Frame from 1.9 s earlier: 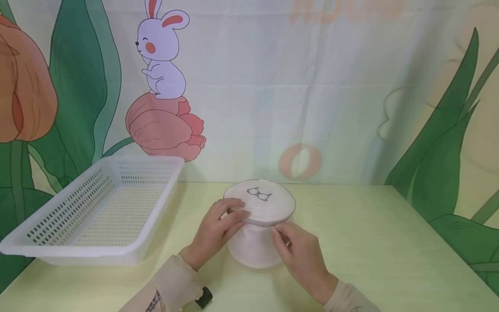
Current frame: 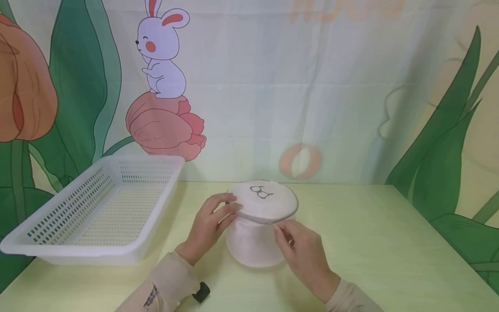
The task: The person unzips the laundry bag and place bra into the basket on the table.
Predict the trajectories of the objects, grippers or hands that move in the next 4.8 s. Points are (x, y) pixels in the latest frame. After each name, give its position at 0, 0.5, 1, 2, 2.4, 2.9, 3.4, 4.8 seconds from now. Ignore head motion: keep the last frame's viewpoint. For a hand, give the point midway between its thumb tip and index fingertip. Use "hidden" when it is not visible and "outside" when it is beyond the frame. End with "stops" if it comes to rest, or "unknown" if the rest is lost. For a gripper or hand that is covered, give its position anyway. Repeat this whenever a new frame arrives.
left hand: (241, 207) (239, 207) (241, 205) (264, 221) (264, 222) (261, 221) (260, 221) (254, 217)
right hand: (274, 226) (275, 225) (276, 226) (270, 228) (268, 232) (265, 233) (266, 233) (270, 231)

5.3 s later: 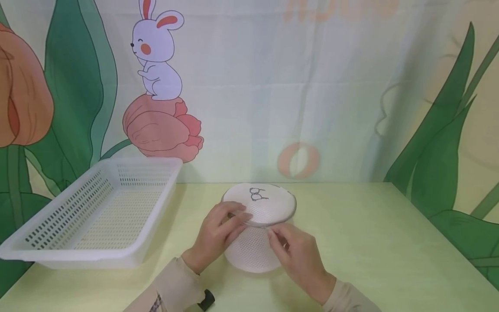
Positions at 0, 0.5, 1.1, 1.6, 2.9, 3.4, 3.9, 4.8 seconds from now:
left hand: (249, 216) (246, 214) (241, 210) (239, 209) (232, 204) (240, 206) (254, 215) (258, 222)

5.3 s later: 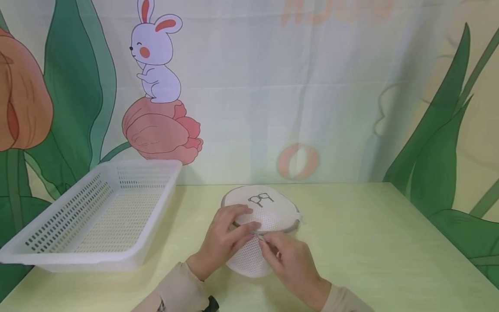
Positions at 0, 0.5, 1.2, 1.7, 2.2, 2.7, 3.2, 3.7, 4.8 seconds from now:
left hand: (256, 224) (254, 222) (251, 221) (249, 219) (248, 218) (245, 218) (245, 217) (243, 215) (238, 212)
right hand: (262, 238) (263, 237) (264, 236) (266, 235) (267, 234) (267, 232) (268, 232) (270, 231) (272, 228)

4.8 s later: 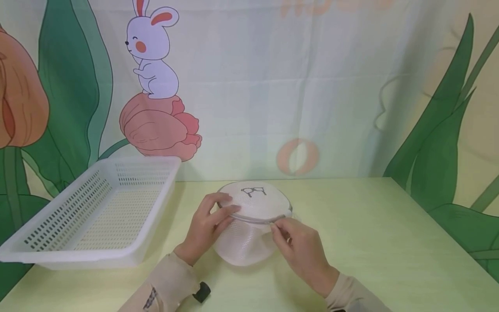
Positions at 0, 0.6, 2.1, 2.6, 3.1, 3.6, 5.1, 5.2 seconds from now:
right hand: (272, 225) (273, 224) (278, 221) (281, 220) (282, 218) (282, 217) (287, 213) (287, 212)

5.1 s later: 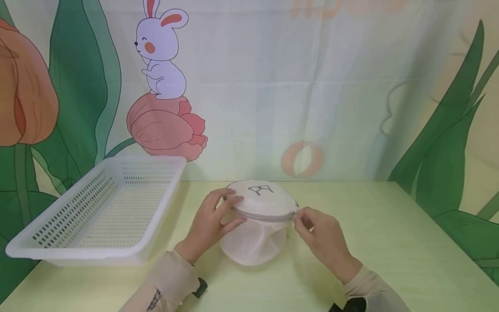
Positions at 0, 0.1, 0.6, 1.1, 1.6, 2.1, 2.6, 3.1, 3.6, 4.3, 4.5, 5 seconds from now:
left hand: (244, 206) (243, 205) (233, 200) (227, 199) (228, 198) (228, 201) (227, 203) (227, 202) (228, 206) stops
right hand: (292, 216) (292, 216) (292, 216) (293, 216) (294, 216) (296, 214) (297, 213) (300, 212) (301, 211) (300, 211) (301, 211) (299, 207)

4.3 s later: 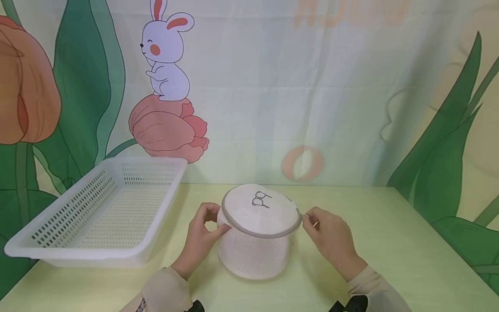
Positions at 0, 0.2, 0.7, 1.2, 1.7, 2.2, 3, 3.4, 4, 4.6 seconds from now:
right hand: (301, 215) (302, 214) (301, 210) (281, 214) (267, 221) (265, 222) (261, 221) (262, 220) (268, 211) (283, 197)

